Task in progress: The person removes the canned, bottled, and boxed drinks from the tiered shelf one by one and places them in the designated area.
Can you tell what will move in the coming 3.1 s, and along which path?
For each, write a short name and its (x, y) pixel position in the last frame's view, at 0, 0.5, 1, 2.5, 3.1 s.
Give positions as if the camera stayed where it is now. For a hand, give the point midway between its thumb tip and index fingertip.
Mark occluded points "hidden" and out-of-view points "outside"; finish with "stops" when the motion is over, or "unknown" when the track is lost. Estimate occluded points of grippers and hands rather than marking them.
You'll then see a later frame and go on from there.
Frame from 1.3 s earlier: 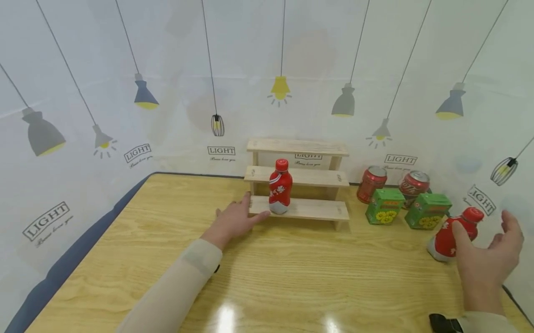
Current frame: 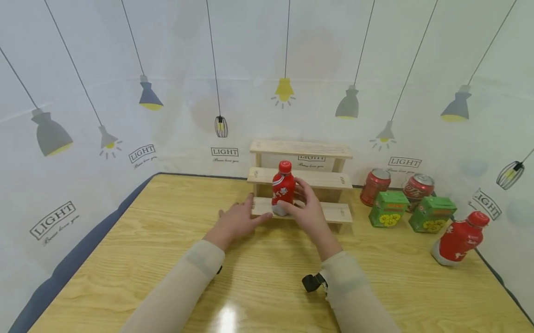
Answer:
red drink bottle with red cap: (283, 190) (283, 190) (286, 189) (402, 212) (410, 225)
right hand: (287, 187) (281, 193) (282, 195) (389, 214) (400, 225)

